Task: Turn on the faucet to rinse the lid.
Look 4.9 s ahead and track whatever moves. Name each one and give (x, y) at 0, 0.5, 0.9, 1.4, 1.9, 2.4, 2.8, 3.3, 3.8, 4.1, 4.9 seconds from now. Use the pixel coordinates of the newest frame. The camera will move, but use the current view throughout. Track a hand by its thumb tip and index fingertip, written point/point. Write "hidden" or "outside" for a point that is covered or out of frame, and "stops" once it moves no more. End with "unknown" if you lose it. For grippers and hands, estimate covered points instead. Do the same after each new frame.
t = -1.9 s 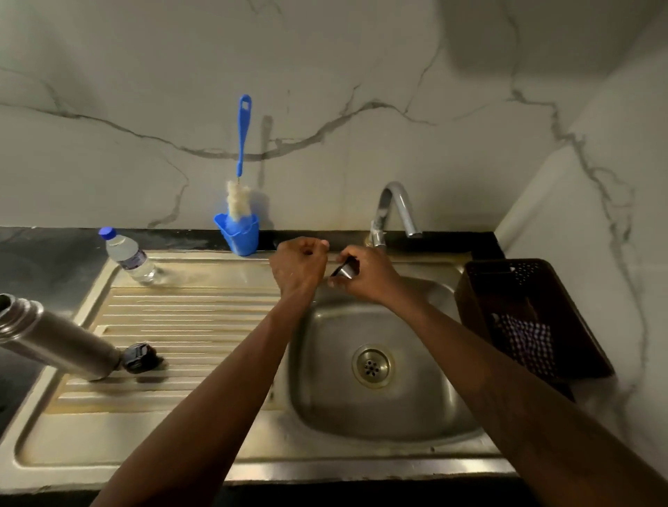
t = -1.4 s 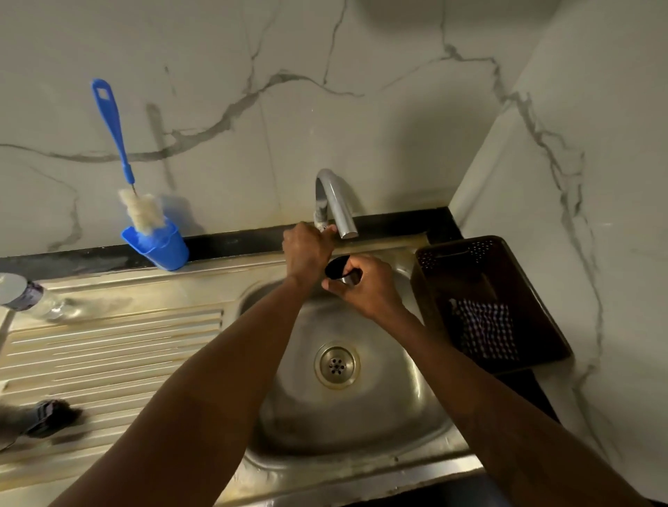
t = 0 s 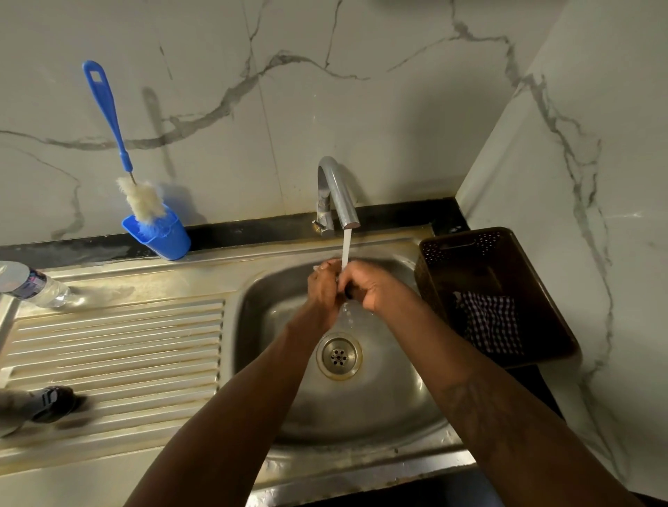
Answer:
steel thermos lid: (345, 290) (337, 301) (345, 296) (335, 297) (350, 295) (334, 295) (349, 294) (336, 301) (343, 286) (347, 278) (350, 277)
left hand: (339, 271)/(353, 269) (342, 271)/(352, 281) (336, 260)/(342, 268) (336, 267)/(342, 279) (342, 268)/(339, 269) (344, 264)/(350, 276) (337, 259)/(342, 273) (339, 266)/(347, 278) (337, 264)/(337, 267) (344, 257)/(341, 260) (346, 250)/(351, 273)
right hand: (340, 292)/(329, 283) (340, 274)/(342, 286) (344, 257)/(329, 269) (343, 261)/(334, 286) (348, 262)/(331, 269) (347, 256)/(334, 283) (340, 261)/(327, 271) (346, 260)/(335, 282) (338, 258)/(324, 269) (347, 251)/(329, 262) (347, 253)/(337, 258)

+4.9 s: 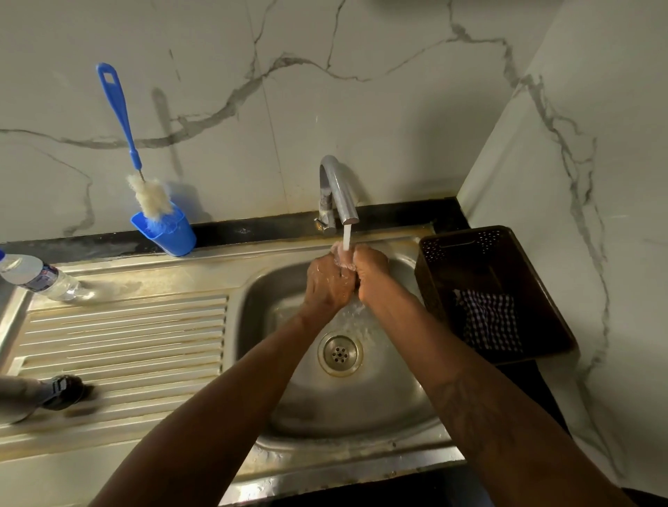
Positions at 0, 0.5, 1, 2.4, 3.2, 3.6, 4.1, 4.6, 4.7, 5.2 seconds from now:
steel thermos lid: (351, 274) (343, 276) (346, 262) (342, 270) (336, 280) (339, 298) (306, 283) (281, 307) (274, 312) (225, 321)
left hand: (347, 247)/(352, 270) (328, 242)/(330, 267) (329, 267)/(335, 262) (321, 230)/(325, 219) (324, 258)/(329, 218) (313, 303)/(314, 287) (274, 310)/(261, 269) (216, 354)/(197, 307) (207, 368)/(189, 321) (152, 378)/(138, 338)
right hand: (348, 250)/(338, 255) (330, 243)/(321, 258) (332, 262)/(340, 257) (327, 290)/(334, 274) (319, 299)/(343, 270) (321, 306)/(338, 288) (292, 304)/(307, 273) (260, 325)/(283, 298) (251, 325)/(275, 301) (196, 348)/(221, 308)

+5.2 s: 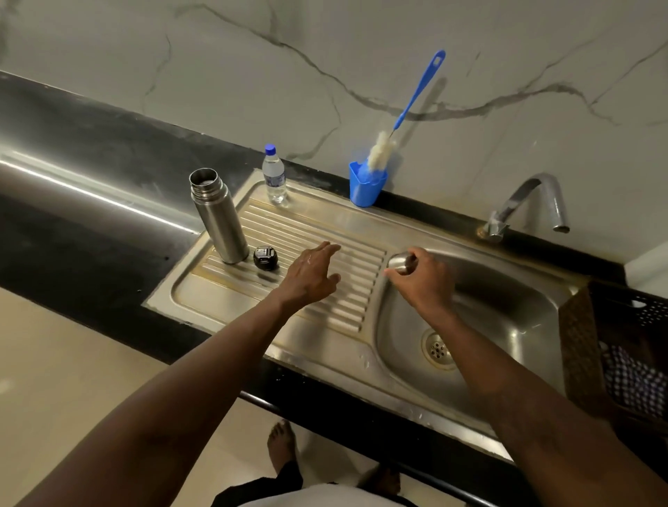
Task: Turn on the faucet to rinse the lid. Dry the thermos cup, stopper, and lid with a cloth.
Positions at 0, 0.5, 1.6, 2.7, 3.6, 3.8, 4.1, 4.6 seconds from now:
steel thermos lid: (402, 263) (294, 245) (279, 236) stops
purple checkered cloth: (635, 382) (635, 382) (635, 382) (635, 382) (627, 371) (660, 358) outside (497, 263)
left hand: (337, 277)/(335, 246) (260, 259)/(257, 249) (263, 247)/(259, 239) (552, 327)/(567, 312) (607, 363)/(608, 343) (628, 346)/(615, 333) (617, 277)/(619, 259) (477, 212)/(482, 244)
right hand: (379, 271)/(403, 253) (289, 261)/(292, 230) (283, 246)/(289, 212) (585, 309)/(589, 300) (647, 351)/(661, 368) outside outside (499, 224)/(494, 233)

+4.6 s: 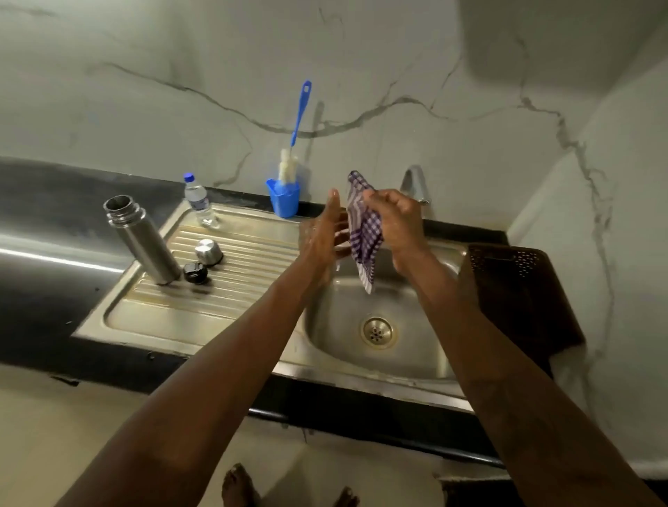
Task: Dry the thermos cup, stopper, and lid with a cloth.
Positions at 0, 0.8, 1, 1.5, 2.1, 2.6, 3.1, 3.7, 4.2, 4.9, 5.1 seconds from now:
steel thermos flask: (143, 243) (143, 243) (143, 243) (159, 242) (196, 222) (245, 230) (268, 217) (273, 222) (274, 212) (266, 195) (270, 202)
purple checkered cloth: (363, 230) (188, 236) (165, 229) (155, 214) (176, 178) (236, 144) (291, 169) (320, 213) (293, 176) (272, 153) (277, 172)
left hand: (337, 192)/(353, 218) (190, 215)/(197, 224) (158, 211)/(161, 228) (160, 234)/(122, 223) (195, 220)/(177, 197) (244, 218)/(268, 220) (289, 214)/(272, 200) (283, 223)/(275, 195) (289, 201)/(263, 182) (265, 153)/(260, 166) (258, 147)/(273, 173)
right hand: (356, 199)/(356, 207) (196, 233)/(209, 233) (183, 229)/(194, 227) (168, 217)/(184, 205) (214, 165)/(205, 164) (245, 151)/(255, 146) (278, 166)/(299, 161) (314, 191)/(301, 199) (306, 156)/(300, 166) (274, 136)/(273, 143) (300, 149)/(271, 161)

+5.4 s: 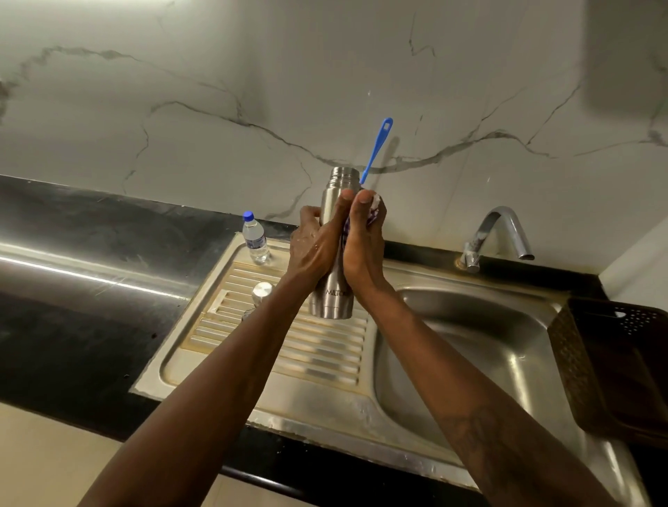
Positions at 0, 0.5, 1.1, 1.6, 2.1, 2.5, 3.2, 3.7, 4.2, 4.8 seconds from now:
steel thermos flask: (336, 245) (335, 251) (328, 247) (328, 243) (313, 219) (321, 221) (332, 224) (317, 215) (348, 232) (349, 238)
purple checkered cloth: (368, 213) (355, 218) (350, 238) (361, 265) (389, 219) (360, 221) (371, 233) (360, 218) (374, 200) (392, 178)
left hand: (344, 192)/(333, 217) (298, 201)/(327, 224) (324, 195)/(322, 215) (290, 189)/(319, 203) (271, 189)/(272, 208) (309, 190)/(298, 204) (317, 186)/(319, 212) (328, 197)/(337, 209) (339, 197)/(370, 222) (375, 235)/(341, 247)
right hand: (360, 197)/(352, 200) (349, 200)/(340, 214) (359, 217)/(339, 252) (353, 215)/(328, 244) (371, 216)/(383, 213) (346, 196)/(345, 222) (329, 262)/(351, 220) (363, 195)/(350, 237) (343, 145)/(346, 149) (367, 172)/(382, 165)

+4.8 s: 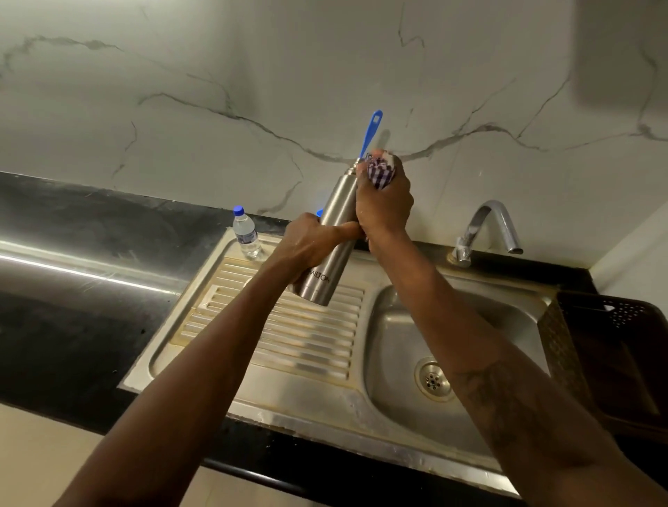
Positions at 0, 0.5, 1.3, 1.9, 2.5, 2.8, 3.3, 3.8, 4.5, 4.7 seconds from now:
steel thermos flask: (337, 232) (354, 259) (333, 221) (312, 203) (296, 193) (284, 188) (313, 211) (325, 210) (328, 223) (339, 233)
purple checkered cloth: (380, 171) (367, 227) (345, 212) (325, 199) (336, 256) (367, 212) (346, 269) (354, 196) (358, 198) (365, 219)
left hand: (362, 229)/(329, 241) (360, 276)/(343, 247) (323, 191)/(343, 202) (305, 161)/(332, 181) (275, 152)/(284, 173) (277, 147)/(269, 172) (314, 173)/(316, 178) (330, 171)/(340, 195) (311, 203)/(334, 205) (325, 191)/(341, 206)
right hand: (354, 165)/(370, 158) (346, 187)/(374, 210) (332, 167)/(331, 151) (307, 198)/(328, 175) (374, 212)/(334, 227) (354, 198)/(360, 193) (323, 196)/(316, 218) (335, 179)/(336, 185) (335, 182)/(342, 195) (347, 178)/(336, 221)

